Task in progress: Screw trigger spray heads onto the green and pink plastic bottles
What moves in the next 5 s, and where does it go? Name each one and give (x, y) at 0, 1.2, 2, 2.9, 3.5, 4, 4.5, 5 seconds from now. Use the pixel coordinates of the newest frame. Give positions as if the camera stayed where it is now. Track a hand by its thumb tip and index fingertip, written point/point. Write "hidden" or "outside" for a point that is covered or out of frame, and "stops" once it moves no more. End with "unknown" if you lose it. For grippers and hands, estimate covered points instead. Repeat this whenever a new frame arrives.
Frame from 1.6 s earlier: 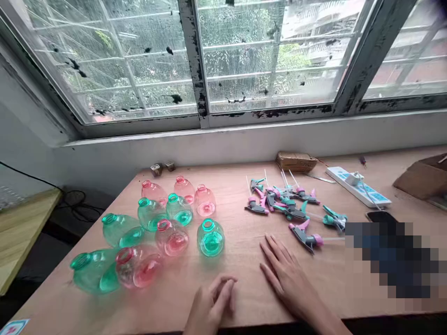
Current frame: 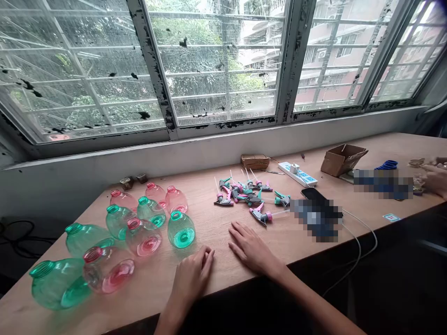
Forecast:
green plastic bottle: (181, 230) (186, 230) (177, 244) (189, 264) (190, 272) (182, 260) (189, 249) (181, 264)
teal and gray trigger spray head: (281, 198) (267, 202) (280, 203) (236, 243) (240, 252) (243, 247) (243, 238) (241, 256)
left hand: (211, 254)/(212, 259) (198, 241)/(182, 212) (186, 260)/(175, 221) (197, 285)/(188, 234) (198, 297)/(189, 241) (154, 306)/(134, 216) (182, 266)/(166, 219) (157, 261)/(166, 227)
right hand: (231, 244)/(228, 230) (265, 201)/(261, 197) (278, 194)/(273, 195) (227, 246)/(221, 240) (222, 281)/(222, 253) (223, 272)/(224, 245) (221, 256)/(224, 239) (222, 284)/(220, 255)

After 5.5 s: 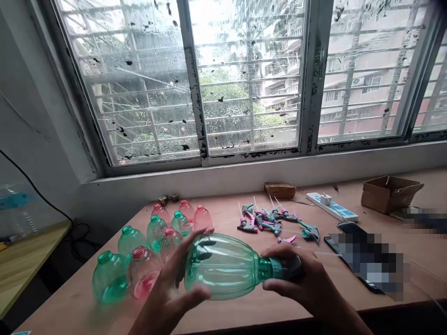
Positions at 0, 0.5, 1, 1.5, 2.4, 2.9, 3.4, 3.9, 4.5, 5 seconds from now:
green plastic bottle: (223, 267) (214, 268) (221, 263) (228, 265) (223, 261) (223, 262) (225, 260) (228, 265) (231, 259) (233, 256)
teal and gray trigger spray head: (285, 268) (276, 269) (280, 257) (286, 253) (284, 264) (285, 267) (284, 263) (293, 263) (293, 258) (299, 257)
left hand: (209, 284)/(204, 231) (213, 300)/(196, 224) (222, 285)/(194, 223) (223, 298)/(199, 230) (209, 276)/(199, 223) (204, 274)/(203, 224) (198, 265)/(197, 224) (209, 296)/(207, 232) (206, 273)/(201, 230) (209, 274)/(203, 226)
right hand: (261, 286)/(263, 261) (253, 287)/(255, 264) (258, 272)/(258, 261) (264, 268)/(265, 255) (260, 275)/(263, 257) (260, 281)/(262, 257) (260, 276)/(262, 255) (267, 279)/(270, 255) (266, 271)/(269, 251) (272, 265)/(275, 250)

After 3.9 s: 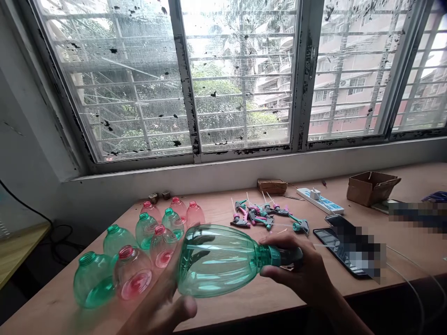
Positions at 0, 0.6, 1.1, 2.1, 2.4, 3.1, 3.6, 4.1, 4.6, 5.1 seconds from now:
green plastic bottle: (219, 261) (223, 255) (225, 251) (220, 252) (219, 255) (221, 254) (221, 254) (219, 252) stops
teal and gray trigger spray head: (284, 256) (284, 250) (290, 249) (283, 250) (282, 249) (281, 248) stops
left hand: (199, 294)/(198, 228) (196, 270)/(191, 227) (198, 271)/(193, 222) (200, 277)/(189, 226) (201, 292)/(183, 226) (201, 279)/(189, 227) (199, 280)/(186, 228) (198, 278)/(182, 226) (197, 275)/(180, 224) (198, 272)/(186, 224)
right hand: (259, 272)/(262, 249) (258, 265)/(261, 244) (264, 258)/(266, 243) (256, 262)/(259, 244) (257, 262)/(260, 244) (258, 261)/(258, 245) (258, 258)/(258, 245) stops

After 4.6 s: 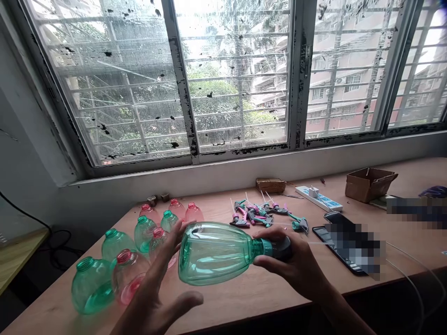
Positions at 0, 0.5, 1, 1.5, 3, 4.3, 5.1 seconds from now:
green plastic bottle: (216, 252) (217, 252) (218, 250) (218, 250) (220, 260) (218, 268) (220, 263)
left hand: (195, 277)/(177, 227) (196, 274)/(183, 226) (196, 271)/(187, 230) (197, 280)/(181, 230) (197, 282)/(185, 234) (201, 291)/(183, 232) (198, 292)/(181, 234)
right hand: (252, 258)/(255, 243) (255, 256)/(258, 241) (255, 256)/(258, 243) (257, 258)/(258, 243) (258, 263)/(259, 247) (262, 266)/(260, 248) (262, 264)/(260, 247)

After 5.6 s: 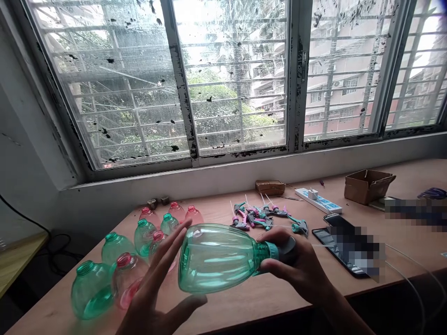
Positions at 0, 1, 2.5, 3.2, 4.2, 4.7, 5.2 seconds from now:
left hand: (200, 282)/(185, 234) (194, 291)/(185, 242) (201, 295)/(182, 233) (201, 299)/(181, 237) (204, 296)/(181, 230) (205, 292)/(185, 232) (206, 287)/(184, 230)

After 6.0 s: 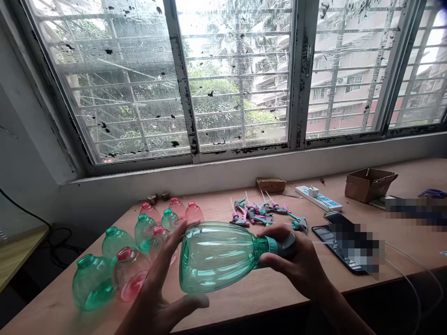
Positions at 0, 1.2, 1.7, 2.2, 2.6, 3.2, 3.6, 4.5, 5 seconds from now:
green plastic bottle: (219, 257) (218, 252) (218, 250) (215, 251) (214, 248) (218, 248) (218, 249) (218, 250) (219, 246)
teal and gray trigger spray head: (281, 245) (281, 240) (281, 239) (276, 241) (271, 242) (278, 240) stops
left hand: (206, 287)/(181, 226) (211, 276)/(185, 220) unknown

